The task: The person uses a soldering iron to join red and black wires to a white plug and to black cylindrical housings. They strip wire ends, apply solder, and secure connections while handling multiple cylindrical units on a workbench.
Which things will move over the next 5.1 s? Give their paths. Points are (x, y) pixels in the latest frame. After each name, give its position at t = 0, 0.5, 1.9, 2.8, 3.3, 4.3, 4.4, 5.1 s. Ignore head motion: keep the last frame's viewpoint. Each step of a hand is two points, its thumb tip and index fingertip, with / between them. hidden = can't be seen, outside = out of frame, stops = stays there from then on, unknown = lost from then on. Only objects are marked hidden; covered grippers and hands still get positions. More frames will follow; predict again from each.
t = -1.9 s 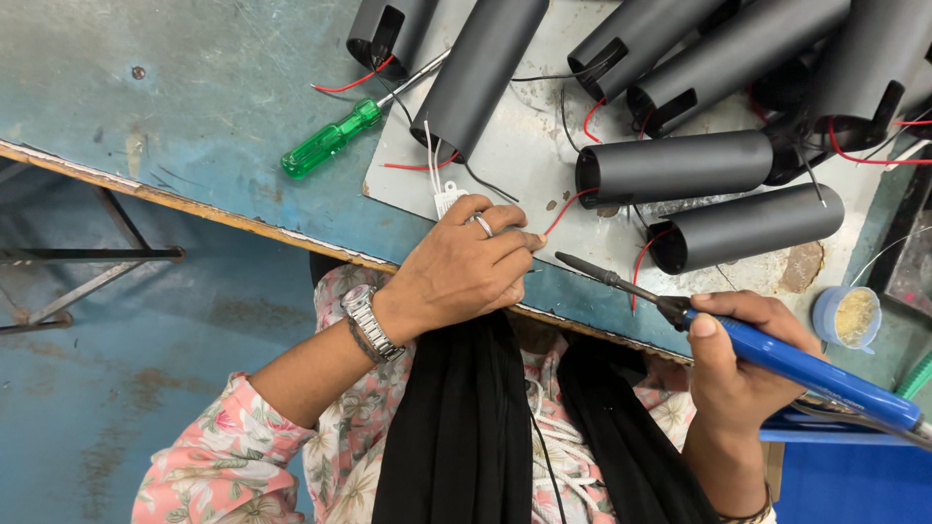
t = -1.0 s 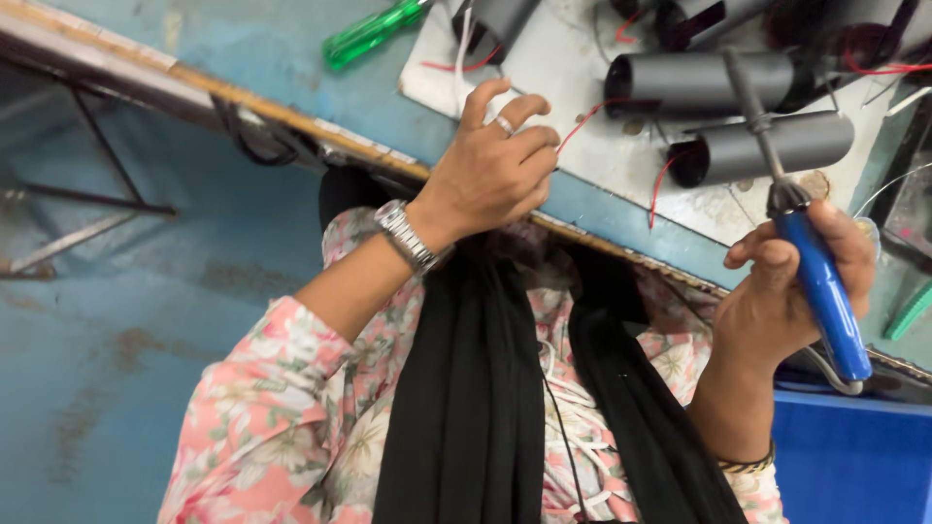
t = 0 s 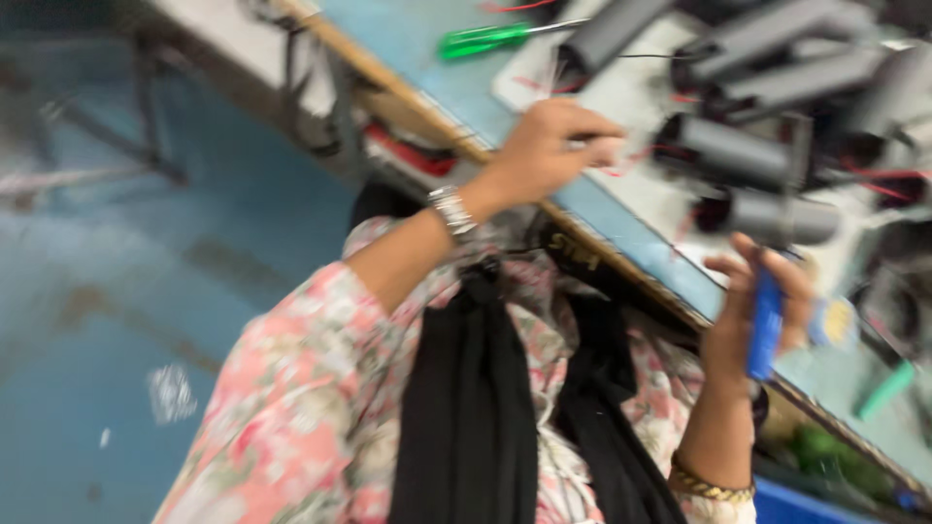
blue soldering iron: (770, 274) (697, 244) (689, 91) (650, 204) (656, 198) (655, 193) (661, 192) (823, 356)
black cylindrical housing with wires: (728, 150) (728, 150) (728, 150) (728, 150) (728, 150) (765, 159) (773, 155) (795, 149)
white plug with wires: hidden hidden (545, 134) (526, 114) (543, 118) (550, 130) stops
left hand: (611, 150)/(615, 140) (598, 31)/(600, 41) (582, 191)/(587, 187) (573, 173)/(577, 168) (570, 189)/(571, 184) (577, 222)/(591, 211) (576, 221)/(590, 211) (582, 209)/(583, 206)
right hand: (731, 270)/(762, 261) (666, 264)/(689, 237) (655, 117)/(673, 86) (620, 231)/(621, 210) (617, 212)/(640, 197) (631, 220)/(643, 190) (631, 217)/(648, 190) (745, 335)/(816, 347)

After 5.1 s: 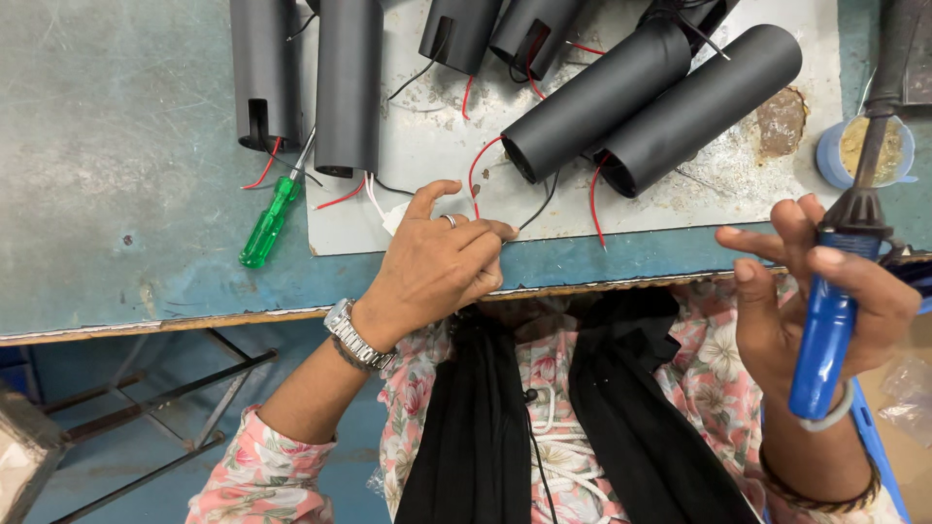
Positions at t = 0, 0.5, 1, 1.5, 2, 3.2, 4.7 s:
blue soldering iron: (849, 247) (861, 245) (827, 258) (560, 204) (583, 178) outside (697, 304)
white plug with wires: (396, 220) (395, 218) (396, 218) (401, 219) (407, 219) (388, 239) (404, 231)
left hand: (489, 252)/(486, 253) (485, 252)/(480, 254) (486, 251)/(478, 257) (494, 260)/(493, 251) (504, 255)/(502, 246) (486, 273)/(468, 281) (500, 269)/(501, 256)
right hand: (745, 260)/(826, 254) (783, 258)/(849, 245) (778, 283)/(821, 249) (566, 239)/(539, 218) (575, 218)/(565, 193) outside (664, 289)/(675, 287)

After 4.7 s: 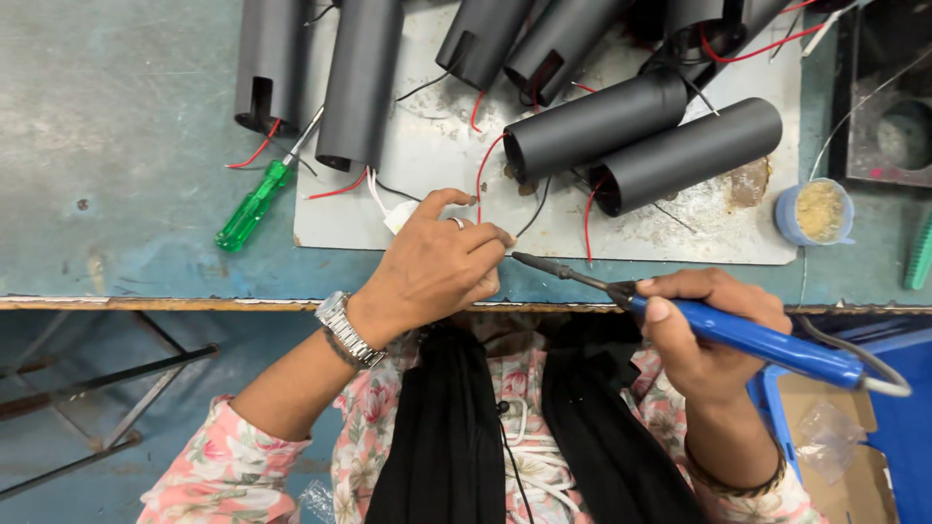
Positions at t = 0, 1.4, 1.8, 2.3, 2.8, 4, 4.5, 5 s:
blue soldering iron: (681, 311) (678, 319) (682, 320) (688, 322) (788, 327) hidden (828, 164) (775, 105)
black cylindrical housing with wires: (594, 127) (594, 127) (594, 127) (594, 127) (598, 127) hidden (26, 30) (4, 19)
left hand: (491, 266)/(494, 254) (490, 263)/(490, 257) (490, 265)/(490, 255) (486, 263)/(487, 255) (539, 196)/(525, 123) unknown
right hand: (653, 294)/(661, 295) (646, 300)/(653, 296) (650, 299)/(656, 295) (658, 303)/(665, 296) (820, 323)/(801, 312) (878, 269)/(833, 251) (892, 305)/(853, 276) (859, 274)/(835, 244)

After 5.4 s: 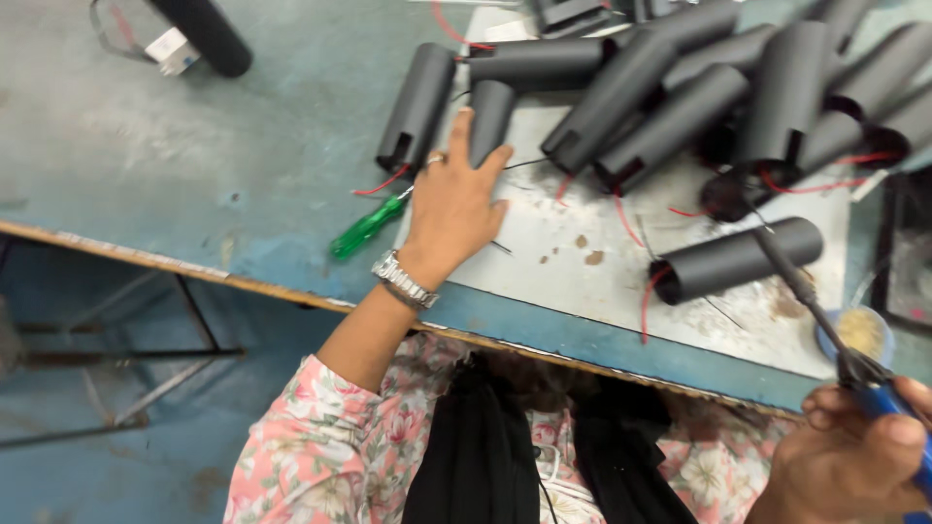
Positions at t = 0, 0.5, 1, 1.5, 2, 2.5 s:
blue soldering iron: (871, 390) (870, 410) (904, 434) (915, 427) (887, 420) outside
black cylindrical housing with wires: (484, 131) (530, 241) (481, 190) (457, 136) (470, 137) (470, 137)
left hand: (496, 199)/(503, 149) (499, 289)/(532, 260) (460, 243)/(486, 210) (463, 183)/(475, 141) (638, 262)/(667, 226) (714, 292)/(728, 273)
right hand: (900, 432)/(891, 394) (910, 448)/(902, 417) outside outside (926, 458)/(917, 427) outside

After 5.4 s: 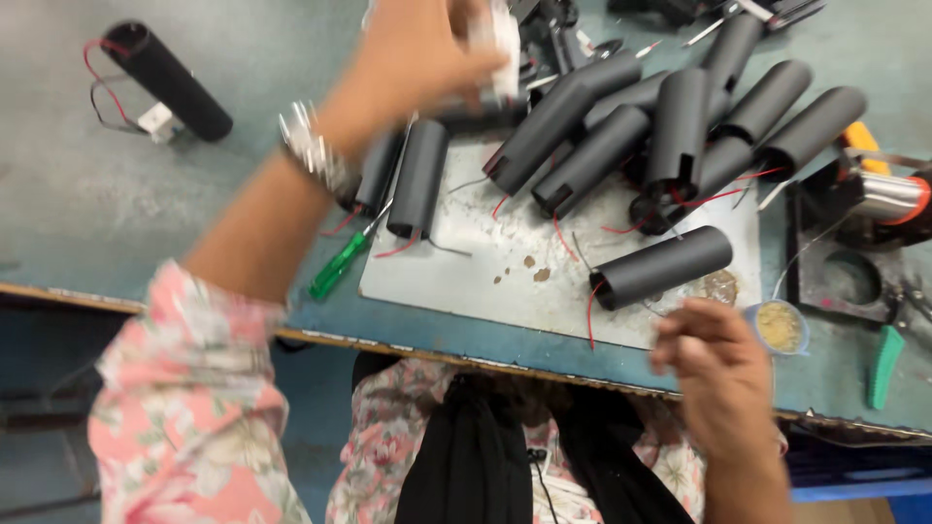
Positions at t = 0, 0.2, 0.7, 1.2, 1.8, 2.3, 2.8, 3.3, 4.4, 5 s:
white plug with wires: (499, 51) (541, 215) (500, 311) (483, 328) (486, 348) hidden hidden hidden hidden hidden
left hand: (514, 91)/(490, 65) (535, 209)/(522, 194) (512, 300)/(487, 294) (537, 350)/(530, 327) (528, 384)/(541, 369) (554, 421)/(551, 414) (548, 422)/(549, 416) (539, 417)/(541, 417) (536, 421)/(532, 414) (495, 296)/(496, 291)
right hand: (686, 343)/(687, 305) (594, 329)/(588, 279) (563, 371)/(549, 362) (560, 355)/(561, 349) (563, 381)/(566, 372) (581, 433)/(577, 425) (574, 422)/(578, 419) (622, 406)/(620, 406) (607, 402)/(606, 391) (604, 347)/(591, 333)

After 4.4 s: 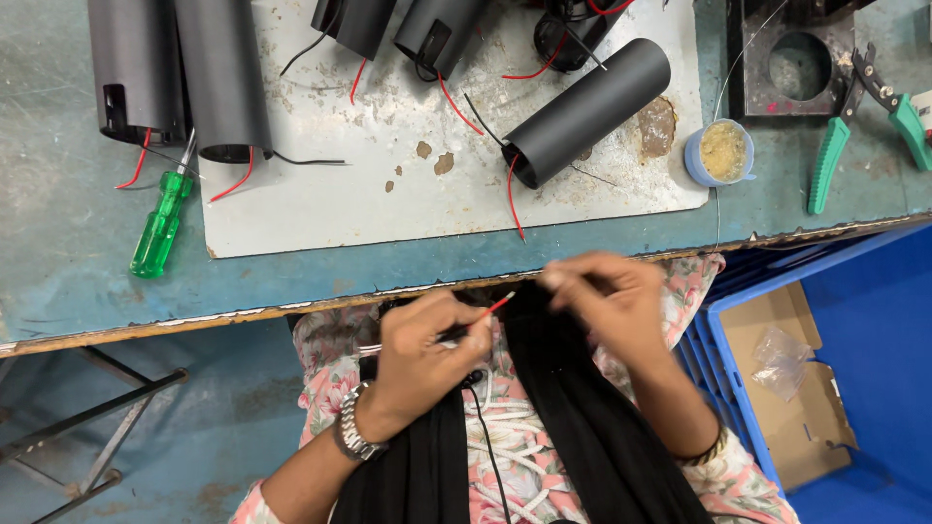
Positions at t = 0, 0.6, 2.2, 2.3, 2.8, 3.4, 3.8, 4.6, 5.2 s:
left hand: (483, 324)/(477, 318) (397, 200)/(396, 194) (460, 243)/(450, 249) (459, 243)/(450, 248) (459, 241)/(451, 246) (459, 242)/(451, 245) (459, 247)/(448, 240) (441, 257)/(440, 250) (441, 278)/(442, 263)
right hand: (553, 277)/(551, 266) (539, 222)/(522, 211) (490, 209)/(499, 200) (490, 208)/(500, 200) (490, 209)/(498, 200) (489, 209)/(498, 200) (491, 209)/(498, 199) (809, 146)/(773, 156) (793, 146)/(895, 84)

